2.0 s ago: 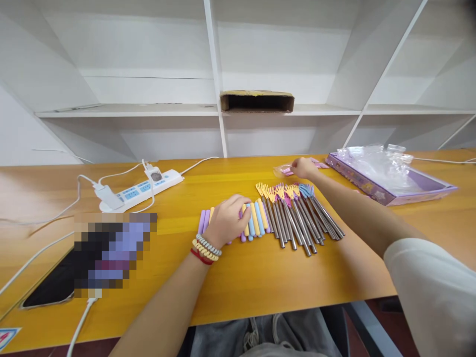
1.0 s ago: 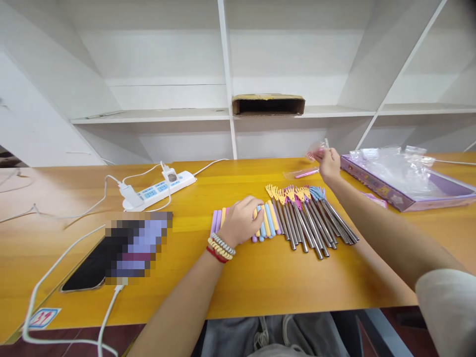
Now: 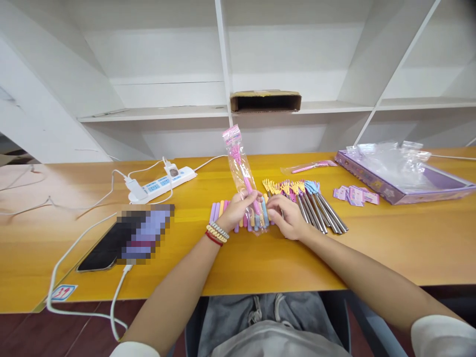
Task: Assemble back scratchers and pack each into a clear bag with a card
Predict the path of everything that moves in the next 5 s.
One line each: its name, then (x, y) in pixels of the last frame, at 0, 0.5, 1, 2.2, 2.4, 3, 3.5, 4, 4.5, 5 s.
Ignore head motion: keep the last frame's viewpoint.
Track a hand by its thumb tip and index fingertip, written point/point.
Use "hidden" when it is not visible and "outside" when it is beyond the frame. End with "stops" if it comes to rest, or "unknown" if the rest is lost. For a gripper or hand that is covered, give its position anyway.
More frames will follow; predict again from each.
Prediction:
pink telescopic back scratcher: (242, 170) (291, 187) (303, 184) (303, 183) (304, 183) (290, 178) (284, 177) (286, 186) (257, 157) (272, 163)
pink handle grip: (254, 200) (271, 206) (272, 193) (268, 192) (267, 191) (254, 183) (244, 181) (250, 196) (236, 175) (249, 179)
clear bag with pink header card: (245, 180) (281, 194) (293, 186) (292, 185) (293, 185) (289, 180) (289, 178) (296, 177) (310, 164) (319, 168)
left hand: (258, 193)/(263, 198) (269, 213)/(272, 210) (250, 198)/(251, 195) (253, 195)/(256, 192) (253, 196)/(258, 196) (235, 185)/(240, 189) (232, 182)/(236, 187) (254, 197)/(254, 199) (232, 182)/(232, 190) (242, 186)/(241, 192)
right hand: (270, 213)/(267, 210) (279, 190)/(276, 200) (305, 174)/(297, 186) (298, 178)/(289, 191) (298, 177)/(288, 191) (315, 168)/(304, 181) (312, 167)/(310, 179) (309, 169)/(307, 178) (350, 166)/(338, 174) (334, 168)/(334, 171)

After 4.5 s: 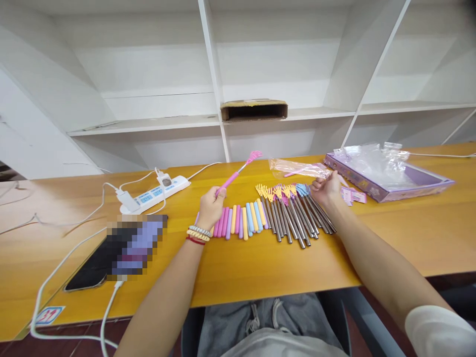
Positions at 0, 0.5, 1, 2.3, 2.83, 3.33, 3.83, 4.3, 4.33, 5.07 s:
pink telescopic back scratcher: (245, 166) (257, 171) (264, 173) (274, 190) (270, 181) (263, 184) (260, 185) (271, 189) (273, 189) (267, 179)
pink handle grip: (226, 183) (237, 187) (238, 189) (249, 199) (214, 192) (181, 192) (188, 192) (231, 199) (235, 200) (224, 189)
clear bag with pink header card: (299, 169) (308, 172) (313, 182) (315, 186) stops
left hand: (225, 190)/(225, 197) (234, 193)/(234, 199) (236, 195)/(235, 196) (247, 203)/(245, 201) (211, 196)/(212, 196) (175, 194)/(173, 191) (185, 194)/(182, 191) (229, 203)/(227, 204) (232, 203)/(230, 204) (220, 192)/(221, 190)
right hand: (337, 168)/(326, 177) (322, 171)/(322, 174) (317, 177)/(317, 177) (287, 178)/(283, 190) (338, 162)/(336, 170) (361, 171)/(361, 173) unknown

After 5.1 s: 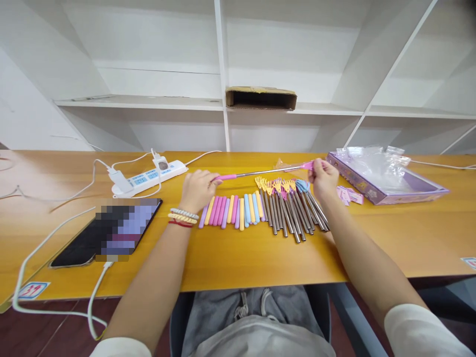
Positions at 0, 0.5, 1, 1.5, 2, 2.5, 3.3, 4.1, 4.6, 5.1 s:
pink telescopic back scratcher: (268, 172) (275, 174) (266, 174) (275, 182) (282, 186) (286, 201) (289, 219) (286, 215) (289, 231) (298, 209)
pink handle grip: (222, 178) (185, 173) (211, 180) (249, 191) (257, 193) (258, 199) (258, 211) (257, 210) (256, 214) (241, 201)
left hand: (219, 180)/(219, 179) (182, 176)/(183, 173) (209, 181)/(209, 180) (247, 192)/(247, 195) (255, 196)/(255, 197) (260, 203)/(261, 199) (273, 221)/(252, 221) (271, 216)/(260, 215) (267, 223)/(246, 220) (254, 210)/(239, 208)
right hand: (316, 159)/(313, 169) (376, 166)/(368, 174) (326, 160)/(322, 171) (285, 172)/(285, 185) (280, 184)/(281, 187) (269, 194)/(273, 214) (268, 212)/(278, 228) (263, 205)/(267, 224) (266, 217)/(279, 232) (279, 201)/(294, 215)

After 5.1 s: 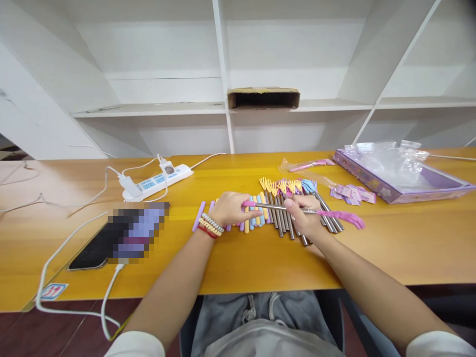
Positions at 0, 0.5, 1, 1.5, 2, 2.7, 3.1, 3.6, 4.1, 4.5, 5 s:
pink telescopic back scratcher: (305, 210) (332, 196) (359, 183) (344, 185) (336, 193) (318, 174) (308, 178) (303, 183) (308, 183) (304, 188) (313, 188)
pink handle grip: (245, 203) (236, 199) (231, 192) (237, 192) (240, 192) (250, 202) (227, 189) (241, 204) stops
left hand: (259, 212)/(244, 210) (241, 202)/(233, 202) (234, 190)/(238, 186) (241, 191)/(244, 185) (242, 191)/(246, 186) (260, 202)/(260, 199) (233, 191)/(234, 189) (248, 204)/(249, 206) (249, 203)/(246, 204) (247, 201)/(245, 198) (247, 201)/(246, 197)
right hand: (284, 203)/(300, 217) (311, 185)/(316, 201) (335, 172)/(331, 178) (319, 177)/(317, 184) (311, 179)/(308, 186) (313, 180)/(309, 194) (308, 181)/(302, 189) (302, 183)/(298, 190) (306, 177)/(301, 183) (298, 183)/(305, 194) (310, 185)/(308, 169)

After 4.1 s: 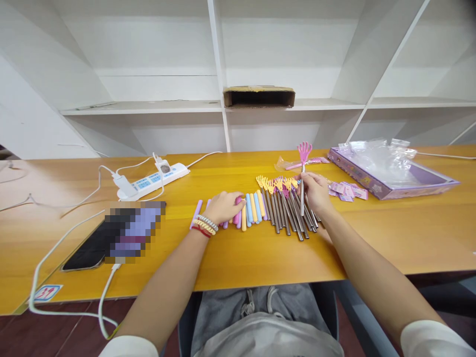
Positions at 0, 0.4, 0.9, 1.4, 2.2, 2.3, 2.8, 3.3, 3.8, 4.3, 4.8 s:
pink telescopic back scratcher: (303, 180) (299, 184) (307, 184) (304, 195) (300, 200) stops
clear bag with pink header card: hidden hidden hidden hidden (324, 182) (324, 182) (321, 180) (318, 179) (285, 151) (242, 179) (253, 182)
left hand: (245, 200)/(243, 201) (244, 199)/(241, 196) (244, 199)/(242, 195) (244, 198)/(242, 197) (236, 192)/(234, 192) (232, 191)/(231, 192) (215, 184)/(214, 188) (216, 186)/(215, 189) (227, 181)/(228, 188) (200, 174)/(229, 172) (204, 171)/(234, 177)
right hand: (301, 174)/(296, 181) (293, 180)/(299, 191) (305, 182)/(303, 167) (299, 191)/(296, 174) (298, 190)/(295, 183) (300, 189)/(296, 183) (313, 183)/(311, 182) (316, 181)/(315, 184) (309, 175)/(302, 164) (280, 197)/(268, 186) (282, 191)/(276, 182)

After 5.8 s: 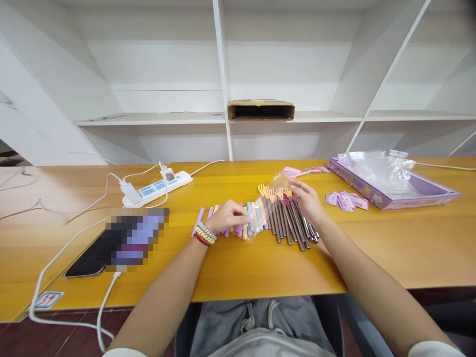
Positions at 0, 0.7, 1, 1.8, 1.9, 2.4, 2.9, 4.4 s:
clear bag with pink header card: (266, 202) (276, 233) (279, 250) (270, 255) (273, 255) (283, 257) (290, 265) (282, 264)
left hand: (252, 220)/(248, 229) (260, 227)/(265, 225) (256, 205)/(257, 199) (263, 218)/(265, 206) (264, 220)/(266, 206) (266, 223)/(268, 205) (268, 225)/(270, 208) (257, 203)/(253, 216)
right hand: (292, 187)/(289, 182) (284, 198)/(286, 198) (275, 218)/(274, 216) (268, 215)/(267, 218) (269, 214)/(269, 219) (271, 213)/(269, 219) (267, 213)/(273, 223) (266, 217)/(268, 212)

